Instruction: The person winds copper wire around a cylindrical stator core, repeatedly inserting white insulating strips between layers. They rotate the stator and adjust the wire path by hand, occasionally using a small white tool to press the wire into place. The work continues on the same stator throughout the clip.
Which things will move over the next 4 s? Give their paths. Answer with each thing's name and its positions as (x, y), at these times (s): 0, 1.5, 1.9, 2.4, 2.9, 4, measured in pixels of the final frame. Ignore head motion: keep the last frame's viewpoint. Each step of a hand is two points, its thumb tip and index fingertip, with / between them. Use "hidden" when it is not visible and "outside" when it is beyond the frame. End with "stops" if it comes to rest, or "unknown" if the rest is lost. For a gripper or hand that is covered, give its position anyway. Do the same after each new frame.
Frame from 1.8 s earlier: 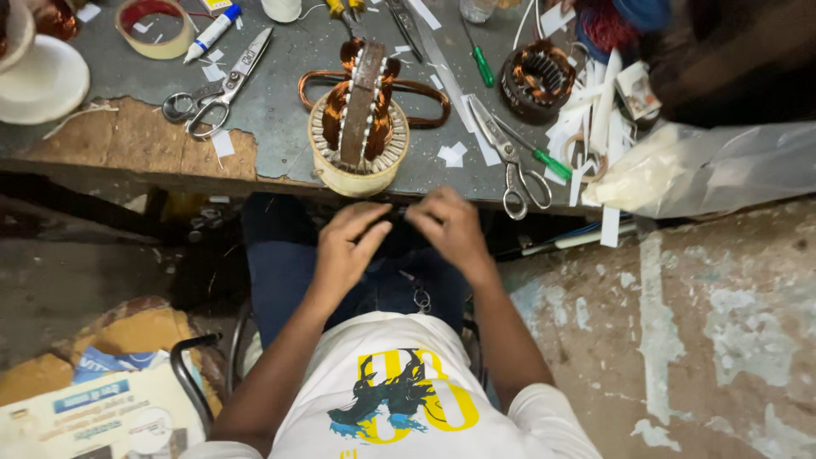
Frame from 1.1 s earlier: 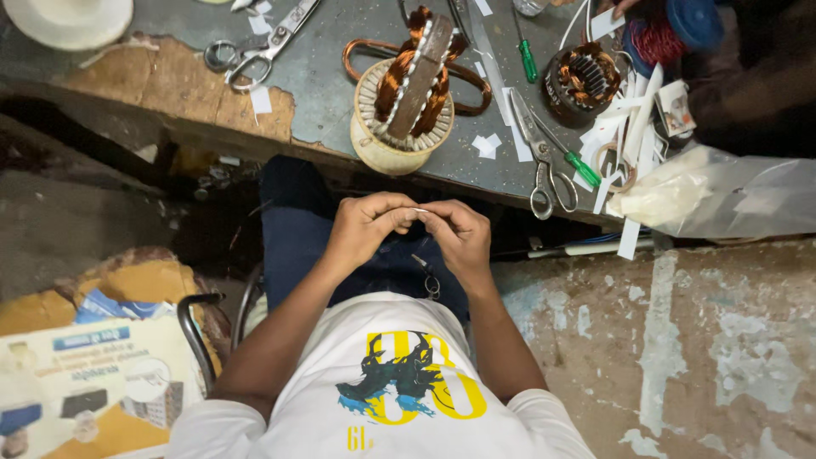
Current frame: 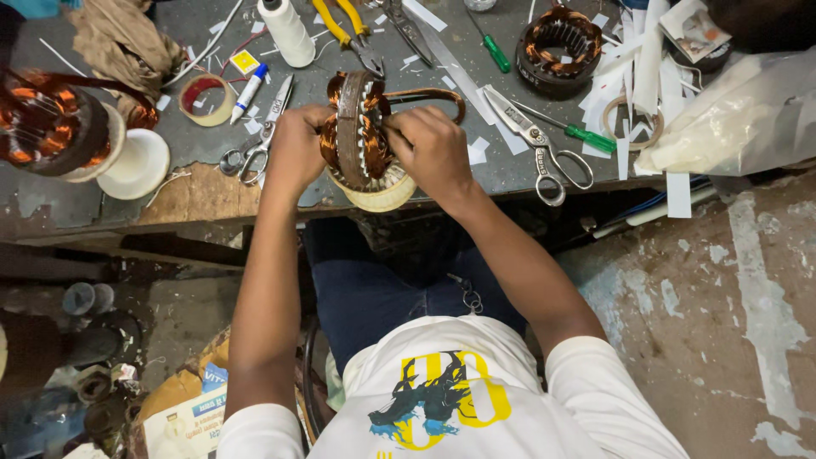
left hand: (347, 129)/(342, 123) (343, 124)/(339, 118) (348, 122)/(345, 119) (310, 160)/(334, 157) (322, 147)/(321, 144) (373, 183)/(367, 140)
right hand: (393, 132)/(392, 124) (380, 128)/(380, 86) (382, 127)/(376, 85) (406, 152)/(393, 145) (401, 156)/(404, 143) (383, 191)/(380, 147)

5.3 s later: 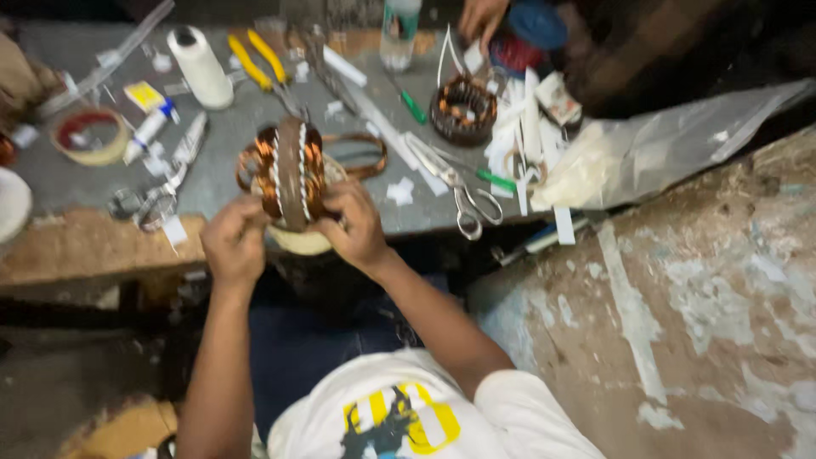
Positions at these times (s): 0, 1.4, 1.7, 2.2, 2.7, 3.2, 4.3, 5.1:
stator core with copper windings: (291, 173) (285, 180) (274, 177) (274, 189) (278, 189) (279, 190) (279, 187) (281, 179)
long green-handled screwdriver: (479, 172) (480, 194) (442, 201) (343, 220) (342, 215) (348, 225) (344, 214) (369, 188)
left hand: (261, 221)/(261, 215) (285, 234)/(282, 194) (273, 236)/(263, 187) (297, 249)/(263, 195) (299, 244)/(272, 199) (301, 245)/(275, 201) (293, 243)/(272, 203) (242, 177)/(266, 123)
right hand: (320, 230)/(331, 217) (443, 172)/(444, 164) (446, 172)/(447, 165) (351, 229)/(321, 206) (360, 228)/(324, 210) (361, 241)/(325, 214) (349, 218)/(314, 199) (367, 201)/(340, 185)

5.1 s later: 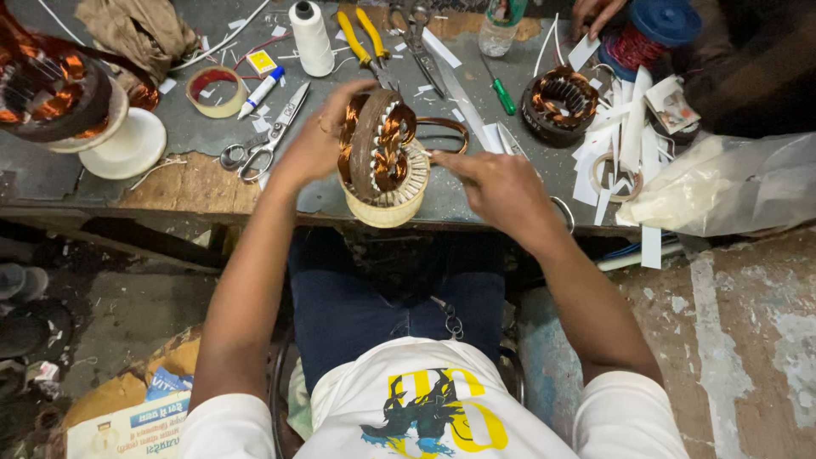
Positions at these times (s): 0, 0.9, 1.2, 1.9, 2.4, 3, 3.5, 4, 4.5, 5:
long copper wire coil loop: hidden hidden hidden hidden hidden (367, 81) (330, 89) (292, 84) (284, 133) (253, 126)
long green-handled screwdriver: (465, 162) (462, 165) (489, 171) (558, 158) (562, 171) stops
left hand: (342, 136)/(372, 85) (388, 168)/(410, 108) (386, 157)/(408, 106) (377, 187)/(380, 138) (330, 141)/(338, 123) (362, 95)/(363, 89) (249, 168)/(269, 167) (274, 155)/(219, 88) (311, 163)/(317, 85) (337, 157)/(340, 107)
right hand: (460, 175)/(435, 156) (461, 172)/(429, 153) (454, 167)/(418, 154) (533, 150)/(531, 129) (423, 115)/(421, 103) (387, 44)/(388, 40) outside outside (347, 161)/(325, 160) (425, 165)/(409, 145)

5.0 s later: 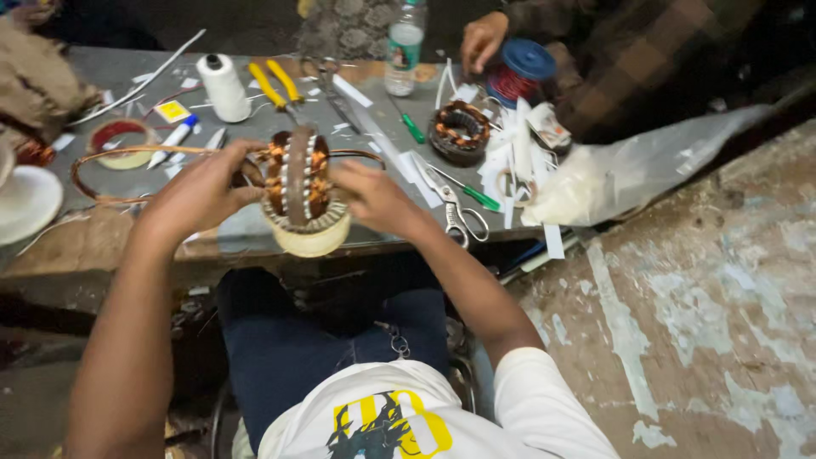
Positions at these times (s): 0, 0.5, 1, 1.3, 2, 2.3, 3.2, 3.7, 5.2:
stator core with copper windings: (297, 176) (297, 176) (297, 176) (287, 173) (280, 179) (280, 182) (275, 180) (279, 186) (285, 177)
long copper wire coil loop: (172, 175) (313, 170) (344, 180) (350, 173) (349, 174) (353, 175) (354, 181) (355, 187) (359, 185)
left hand: (262, 198)/(261, 153) (259, 204)/(253, 151) (251, 207)/(251, 204) (259, 204)/(252, 199) (257, 202)/(260, 189) (245, 214)/(258, 200) (228, 214)/(229, 206) (233, 211)/(238, 204) (228, 161)/(210, 111)
right hand: (347, 199)/(330, 182) (360, 190)/(362, 180) (380, 204)/(382, 182) (320, 206)/(321, 193) (321, 202)/(320, 196) (321, 206)/(315, 199) (316, 209)/(312, 200) (312, 206)/(315, 199) (330, 212)/(312, 202)

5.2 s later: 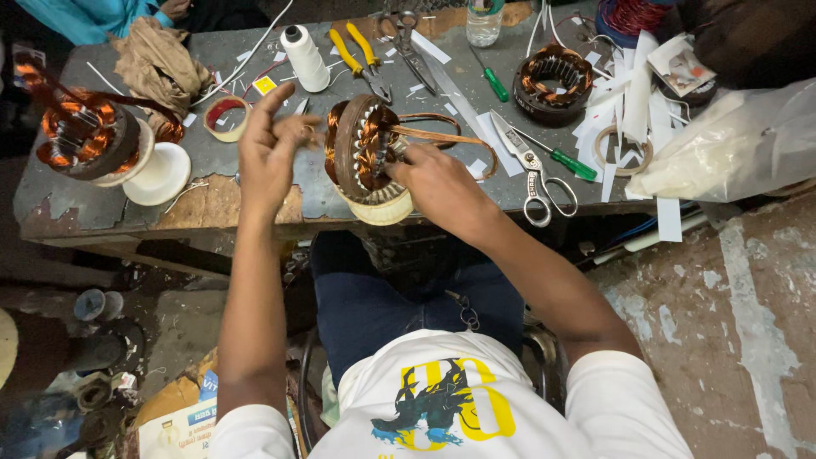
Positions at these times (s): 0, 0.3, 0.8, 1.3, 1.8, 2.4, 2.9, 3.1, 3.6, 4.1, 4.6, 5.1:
long copper wire coil loop: (440, 150) (416, 139) (437, 158) (459, 163) (459, 167) (456, 164) (473, 170) (469, 165) (471, 160) (472, 158) (447, 155) (454, 148)
left hand: (311, 133)/(292, 83) (342, 149)/(350, 92) (340, 145)/(339, 131) (350, 144)/(347, 134) (351, 142)/(348, 134) (362, 150)/(356, 142) (343, 153)/(355, 134) (357, 166)/(361, 154) (343, 168)/(346, 163) (341, 152)/(341, 109) (337, 145)/(342, 101) (343, 146)/(352, 123)
right hand: (409, 182)/(391, 172) (406, 153)/(415, 126) (421, 139)/(408, 131) (413, 141)/(399, 133) (428, 149)/(410, 133) (522, 153)/(517, 143) (405, 176)/(399, 165) (399, 173)/(397, 164) (410, 179)/(395, 168) (409, 183)/(400, 174) (420, 206)/(406, 195) (591, 113)/(597, 97)

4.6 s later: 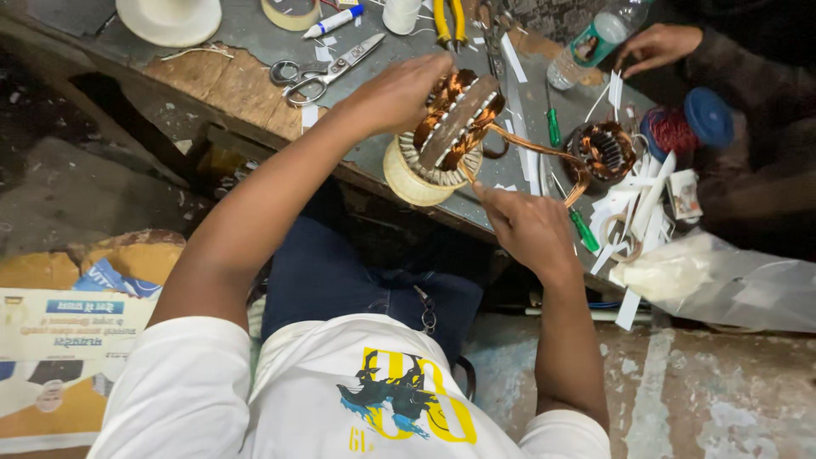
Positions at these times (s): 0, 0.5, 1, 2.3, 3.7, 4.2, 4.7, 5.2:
stator core with copper windings: (458, 121) (463, 121) (457, 120) (454, 120) (472, 129) (489, 124) stops
long copper wire coil loop: (530, 168) (534, 164) (535, 171) (552, 180) (550, 200) (559, 203) (561, 215) (570, 218)
left hand: (417, 102)/(447, 62) (425, 107)/(450, 91) (439, 119)/(458, 89) (441, 123)/(441, 114) (486, 151)/(473, 39) (553, 201)/(587, 171) (537, 175)/(569, 173) (563, 191)/(594, 192)
right hand: (486, 204)/(477, 187) (675, 194)/(678, 182) (609, 180)/(581, 168) (473, 158)/(497, 121) (485, 165)/(499, 134) (595, 209)/(600, 188) (597, 218)/(590, 206) (600, 220)/(595, 207)

